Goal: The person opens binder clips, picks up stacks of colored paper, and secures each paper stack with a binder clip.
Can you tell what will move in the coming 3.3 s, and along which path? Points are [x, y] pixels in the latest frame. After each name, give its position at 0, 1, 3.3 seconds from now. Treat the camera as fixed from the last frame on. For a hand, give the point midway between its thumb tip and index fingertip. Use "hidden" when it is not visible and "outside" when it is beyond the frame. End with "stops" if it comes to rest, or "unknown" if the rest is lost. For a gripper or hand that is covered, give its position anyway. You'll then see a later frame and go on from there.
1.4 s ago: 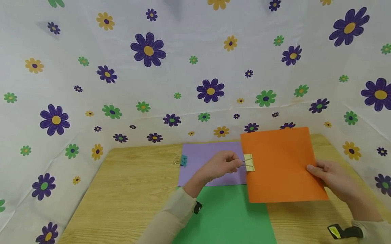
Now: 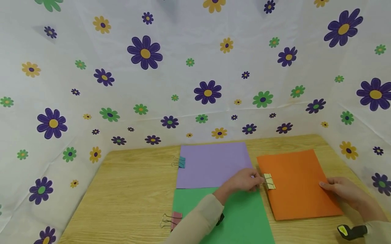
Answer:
yellow binder clip: [269, 181] [274, 181] [275, 174]
left hand: [251, 179] [255, 178] [257, 170]
right hand: [304, 181] [308, 184] [313, 178]

